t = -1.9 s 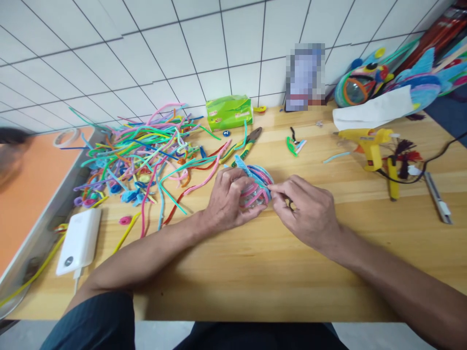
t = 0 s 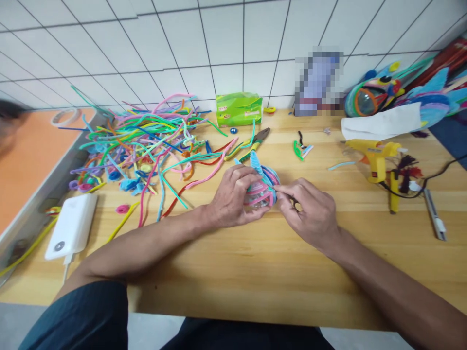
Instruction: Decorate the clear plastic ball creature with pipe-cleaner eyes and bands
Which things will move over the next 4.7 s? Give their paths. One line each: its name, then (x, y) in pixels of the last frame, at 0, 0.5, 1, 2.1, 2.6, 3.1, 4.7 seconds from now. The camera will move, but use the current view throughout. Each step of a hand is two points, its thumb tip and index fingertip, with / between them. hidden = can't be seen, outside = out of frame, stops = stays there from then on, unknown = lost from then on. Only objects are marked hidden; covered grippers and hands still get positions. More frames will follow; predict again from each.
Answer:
clear plastic ball creature with blue ears: (260, 188) (261, 192) (261, 193) (259, 188) (260, 187) (260, 185) (264, 177)
small metal scissors: (291, 200) (293, 199) (291, 201) (290, 204) (293, 204) (309, 173) (321, 184)
left hand: (269, 208)/(263, 178) (271, 211)/(267, 182) (272, 214)/(271, 184) (268, 205)/(267, 182) (266, 203)/(267, 182) (265, 204)/(267, 180) (236, 159)/(236, 168)
right hand: (283, 194)/(271, 193) (283, 193)/(274, 195) (285, 193)/(276, 196) (285, 195)/(275, 197) (285, 195)/(273, 195) (305, 173)/(299, 172) (283, 187)/(282, 169)

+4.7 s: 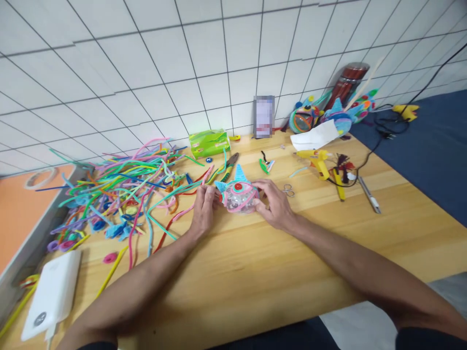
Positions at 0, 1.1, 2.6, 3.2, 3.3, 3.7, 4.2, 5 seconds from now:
clear plastic ball creature with blue ears: (238, 195) (240, 182) (243, 188) stops
left hand: (212, 187)/(215, 193) (224, 183)/(230, 181) (235, 193)/(233, 179) stops
right hand: (254, 200)/(249, 186) (257, 187)/(250, 171) (258, 193)/(253, 177) stops

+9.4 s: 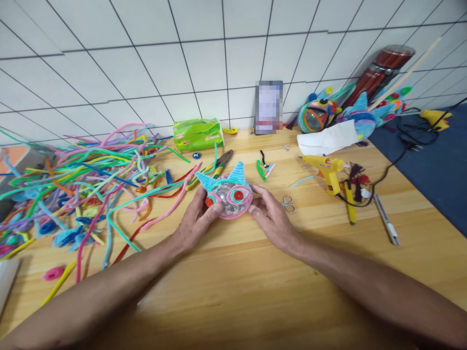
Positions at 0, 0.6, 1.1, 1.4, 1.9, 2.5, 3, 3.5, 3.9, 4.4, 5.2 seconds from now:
left hand: (221, 204)/(220, 184) (220, 204)/(220, 184) (220, 204)/(220, 184) (220, 204)/(220, 185) (220, 203)/(220, 184) (220, 203)/(220, 183) (220, 203)/(220, 184) (220, 203)/(220, 184) (220, 203)/(220, 183) (224, 207)/(222, 186) (234, 216)/(225, 193)
right hand: (249, 206)/(244, 186) (249, 206)/(244, 186) (249, 206)/(245, 187) (249, 206)/(245, 186) (249, 206)/(245, 186) (249, 206)/(244, 184) (249, 206)/(244, 185) (249, 206)/(244, 185) (249, 206)/(244, 184) (248, 205)/(245, 185) (252, 189)/(252, 181)

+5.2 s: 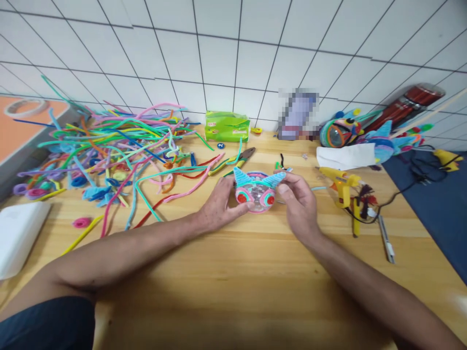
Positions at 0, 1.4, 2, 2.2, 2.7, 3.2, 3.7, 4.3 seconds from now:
clear plastic ball creature with blue ears: (257, 192) (256, 198) (256, 196) (255, 196) (253, 197) (255, 196) (252, 188) (201, 121)
left hand: (254, 206)/(247, 184) (243, 190)/(246, 184) (235, 182)/(238, 181) (237, 182)/(237, 182) (243, 183)/(233, 188) (246, 191)/(240, 179) (257, 208)/(247, 174) (207, 137)/(195, 130)
right hand: (279, 184)/(277, 178) (282, 176)/(275, 181) (278, 184)/(273, 179) (274, 185)/(270, 181) (269, 188)/(268, 181) (270, 186)/(268, 183) (283, 175)/(280, 173) (248, 181)/(242, 175)

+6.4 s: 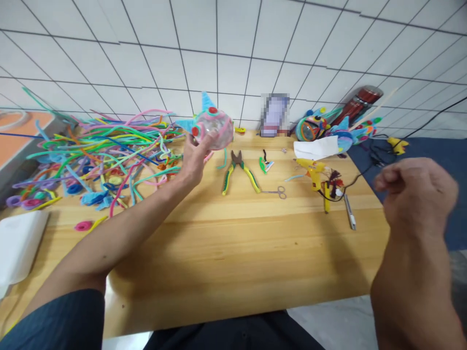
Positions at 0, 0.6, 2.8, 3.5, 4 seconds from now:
clear plastic ball creature with blue ears: (212, 128) (243, 170) stops
left hand: (210, 128)/(203, 129) (248, 183)/(236, 163) (246, 185)/(238, 162) (246, 190)/(240, 166) (246, 191)/(238, 164)
right hand: (395, 164)/(388, 175) (288, 177)/(282, 168) (288, 145)/(290, 145) (249, 185)/(252, 167) (251, 185)/(251, 170)

